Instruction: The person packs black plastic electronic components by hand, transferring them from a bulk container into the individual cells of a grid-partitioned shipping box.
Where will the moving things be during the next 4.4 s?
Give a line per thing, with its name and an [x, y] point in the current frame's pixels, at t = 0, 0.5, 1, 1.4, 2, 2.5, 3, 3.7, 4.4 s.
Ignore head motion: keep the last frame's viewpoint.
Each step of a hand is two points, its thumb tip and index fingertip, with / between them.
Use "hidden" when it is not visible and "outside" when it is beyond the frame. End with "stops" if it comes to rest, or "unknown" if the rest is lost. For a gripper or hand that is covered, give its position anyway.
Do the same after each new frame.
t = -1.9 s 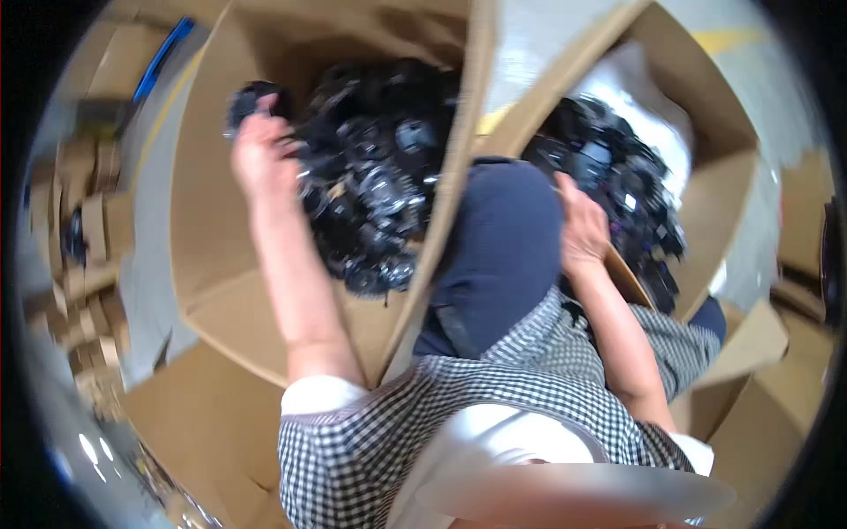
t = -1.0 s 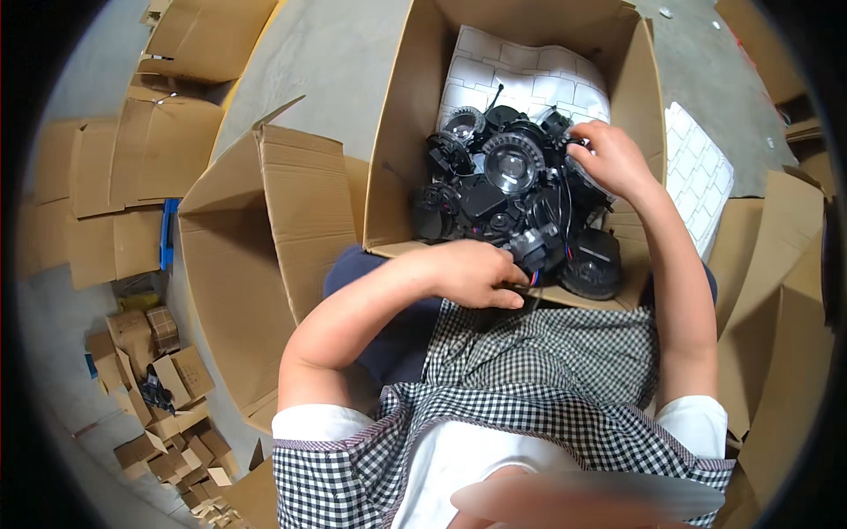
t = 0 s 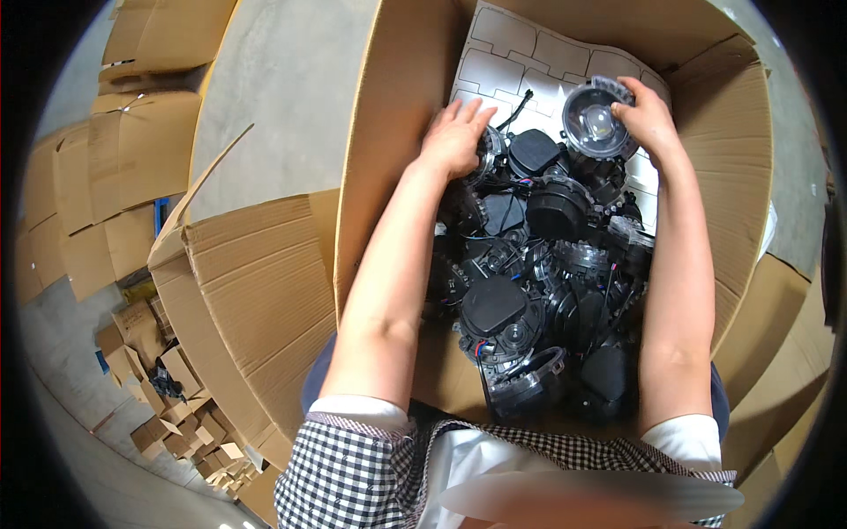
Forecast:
black round lamp with clear lens: [482, 152] [500, 22] [490, 50] [479, 42] [481, 40] [482, 39] hidden hidden hidden
black round lamp with clear lens: [598, 119] [617, 89] [525, 49] [513, 50] [538, 44] [513, 47] [507, 47] stops
black round lamp with clear lens: [533, 153] [533, 153] [533, 153] [533, 153] [533, 153] [533, 153] [533, 153] [525, 159] [566, 66]
left hand: [467, 137]/[492, 108] [482, 44]/[458, 17] [498, 67]/[463, 58] [492, 54]/[454, 58] [500, 52]/[459, 45] [512, 44]/[478, 20] [521, 58]/[488, 20] [521, 43]/[499, 7] [521, 49]/[501, 12]
right hand: [617, 106]/[619, 80] [633, 97]/[660, 70] [518, 67]/[544, 36] [508, 81]/[510, 56] [520, 58]/[565, 54] [508, 84]/[531, 56] [513, 86]/[519, 57] [533, 191]/[520, 145] [614, 59]/[604, 54]

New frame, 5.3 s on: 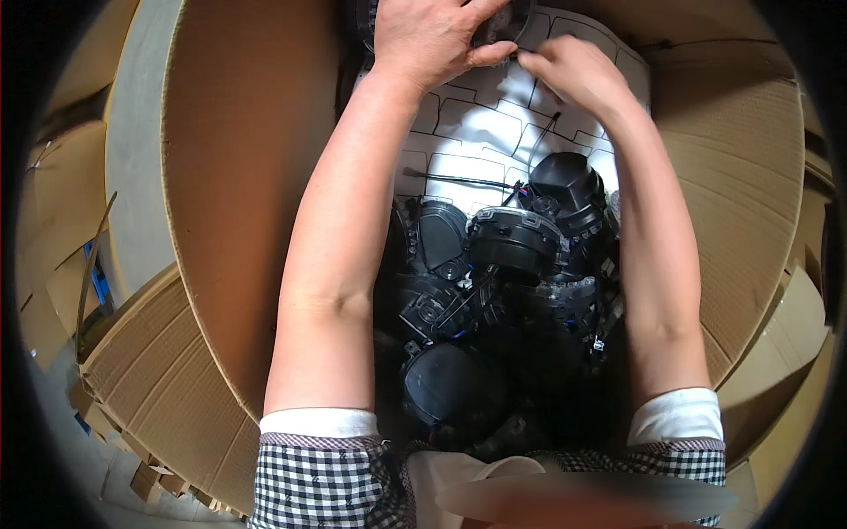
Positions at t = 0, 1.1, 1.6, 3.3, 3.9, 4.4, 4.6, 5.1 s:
black round lamp with clear lens: [492, 16] [465, 2] hidden [511, 17] stops
black round lamp with clear lens: [566, 188] [553, 38] [542, 17] hidden hidden hidden hidden hidden
black round lamp with clear lens: [516, 243] [516, 243] [516, 243] [614, 55] [603, 52] [610, 53] [609, 55] [601, 54]
black round lamp with clear lens: [441, 238] [441, 238] [441, 238] [441, 238] [508, 129] [695, 62] [691, 81] [698, 93]
left hand: [513, 47]/outside [510, 31]/outside [559, 36]/outside [632, 66]/[629, 13] [607, 63]/[610, 20] [603, 50]/[609, 19] [596, 47]/[606, 19] [590, 35]/[599, 18]
right hand: [523, 67]/[544, 72] [584, 43]/[576, 28] [556, 62]/[553, 61] [596, 73]/[632, 42] [505, 159]/[490, 114] [677, 92]/[710, 75] [671, 105]/[710, 93] [714, 157]/[722, 94]

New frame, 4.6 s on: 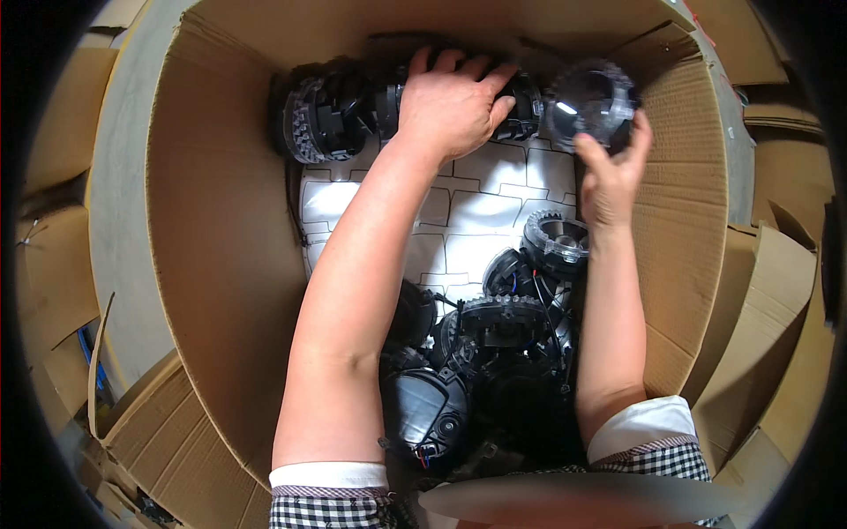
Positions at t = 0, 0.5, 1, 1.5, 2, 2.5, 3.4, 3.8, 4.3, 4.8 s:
black round lamp with clear lens: [511, 106] [504, 107] [509, 103] [494, 104] hidden hidden hidden hidden [519, 110] [519, 110]
black round lamp with clear lens: [589, 106] [592, 120] [598, 121] [545, 110] [551, 127] [539, 119] [535, 123] [541, 102] [560, 125] [560, 125]
black round lamp with clear lens: [557, 241] [557, 241] [557, 241] [557, 241] [557, 241] [616, 149] [578, 113] [593, 100] [601, 138] [601, 138]
left hand: [502, 99]/[507, 66] [494, 89]/[501, 68] [488, 90]/[493, 70] [502, 122]/[511, 72] [555, 130]/[548, 88] [544, 135]/[534, 88] [533, 140]/[523, 95] [543, 129]/[527, 70] [372, 204]/[355, 186] [393, 275]/[338, 248]
right hand: [582, 134]/[624, 103] [627, 174]/[634, 101] [610, 157]/[638, 108] [528, 137]/[564, 93] [549, 190]/[570, 126] [605, 153]/[626, 141] [573, 94]/[574, 77] [568, 91]/[571, 82] [496, 218]/[494, 191] [410, 322]/[413, 283]

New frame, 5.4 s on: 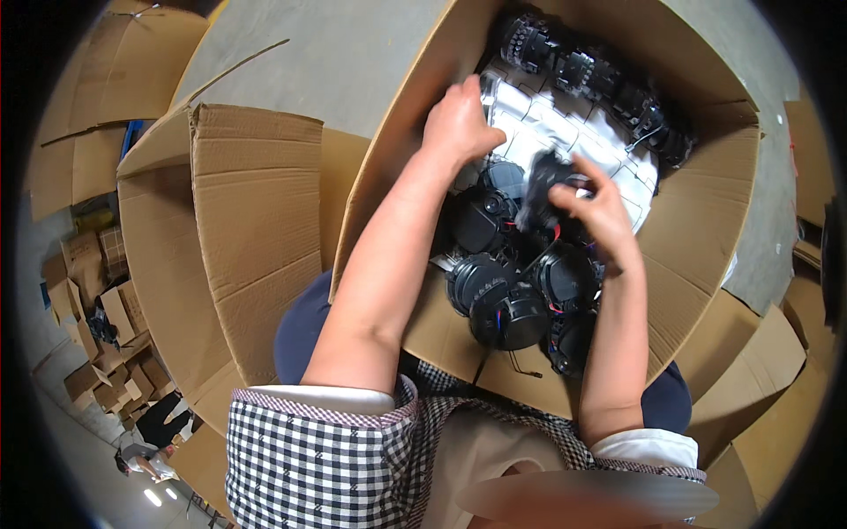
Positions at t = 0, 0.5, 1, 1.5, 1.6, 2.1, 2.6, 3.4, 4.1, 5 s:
black round lamp with clear lens: [480, 101] [478, 70] [484, 68] [484, 74] [487, 74] [482, 66] stops
black round lamp with clear lens: [549, 192] [507, 92] [512, 95] [520, 105] [524, 105] [510, 91] hidden hidden hidden [499, 98]
black round lamp with clear lens: [503, 183] [503, 183] [495, 185] [530, 172] [534, 171] [599, 143] [553, 126] [548, 115] [541, 109] [545, 105]
black round lamp with clear lens: hidden hidden hidden hidden hidden [533, 248] [533, 248] [548, 247] [588, 142] [589, 129]
left hand: [492, 129]/[474, 87] [514, 83]/[504, 57] [527, 105]/[514, 59] [534, 120]/[520, 86] [540, 117]/[526, 84] [531, 81]/[514, 72] [525, 80]/[514, 54] [582, 131]/[579, 92] [580, 117]/[583, 86] [606, 109]/[603, 74]
right hand: [553, 193]/[571, 161] [507, 99]/[530, 88] [489, 195]/[516, 165] [525, 180]/[570, 169] [526, 171]/[575, 159] [598, 126]/[644, 116] [571, 115]/[567, 112] [577, 261]/[569, 230] [633, 117]/[616, 115] [617, 132]/[614, 125]

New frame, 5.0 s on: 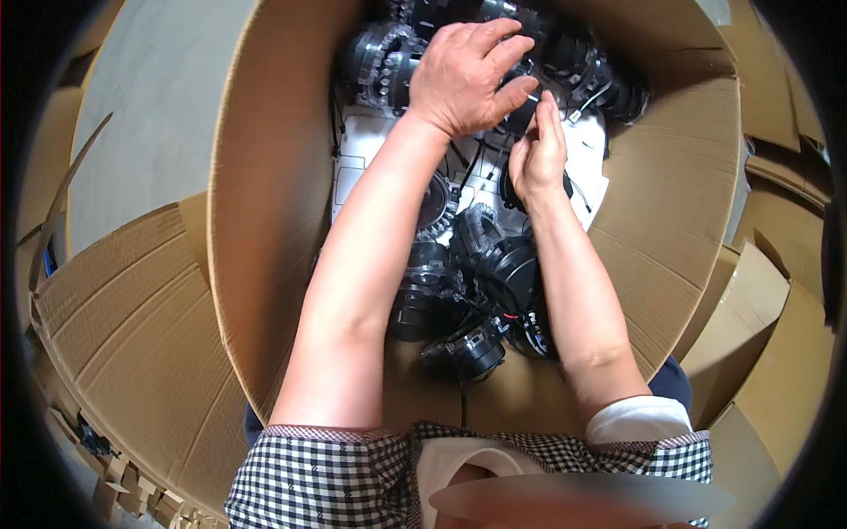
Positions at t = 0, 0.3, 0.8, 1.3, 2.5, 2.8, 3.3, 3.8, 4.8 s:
black round lamp with clear lens: [402, 79] [402, 79] [402, 79] [402, 79] [402, 79] [414, 63] [407, 63] [406, 79] [406, 79]
black round lamp with clear lens: [516, 103] [527, 111] [519, 95] [517, 100] [533, 100] [533, 100] [533, 100] [515, 103] [510, 99]
black round lamp with clear lens: [527, 185] [527, 185] [533, 183] [568, 109] [566, 121] [567, 110] [562, 108] [568, 115] [554, 110]
black round lamp with clear lens: [510, 274] [510, 274] [510, 274] [510, 274] [510, 274] [510, 274] [510, 274] [510, 274] [601, 144]
left hand: [533, 76]/[525, 38] [549, 129]/[556, 83] [537, 122]/[546, 79] [544, 127]/[547, 78] [457, 168]/[421, 98] [468, 90]/[458, 34] [463, 80]/[451, 31] [537, 134]/[566, 93] [532, 127]/[566, 91]
right hand: [547, 96]/[542, 87] [552, 99]/[546, 82] [532, 196]/[572, 144] [570, 117]/[581, 108] [547, 118]/[540, 109] [551, 115]/[541, 106] [542, 104]/[535, 98] [546, 105]/[538, 94] [597, 162]/[617, 110]

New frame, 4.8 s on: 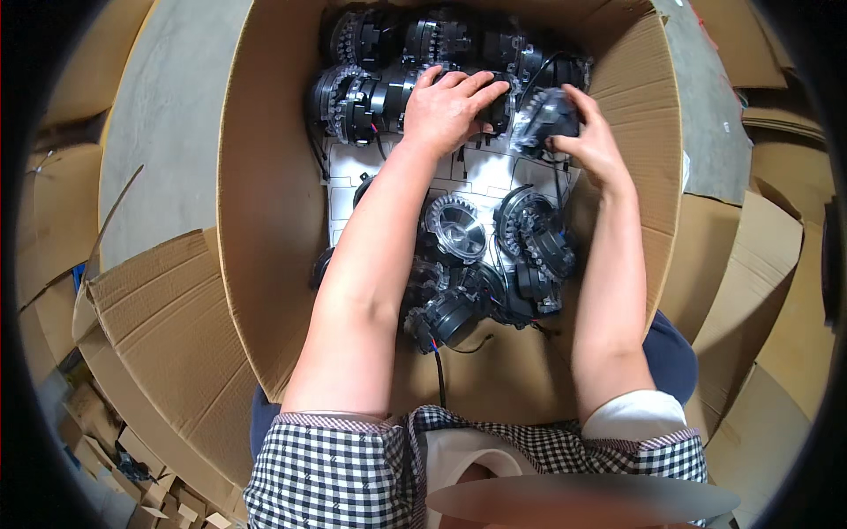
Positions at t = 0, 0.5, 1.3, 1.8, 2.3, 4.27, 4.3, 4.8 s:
black round lamp with clear lens: hidden hidden [586, 122] [569, 116] [568, 139] stops
left hand: [484, 123]/[504, 83] [530, 144]/[550, 96] [532, 149]/[538, 99] [544, 140]/[542, 80] [364, 168]/[339, 155] [368, 164]/[330, 151] [369, 162]/[330, 149] [386, 202]/[336, 160]
right hand: [551, 141]/[562, 87] [559, 129]/[587, 94] [579, 166]/[570, 153] [559, 144]/[564, 108] [429, 224]/[444, 192] [394, 200]/[380, 177] [395, 200]/[387, 174] [393, 186]/[397, 162]

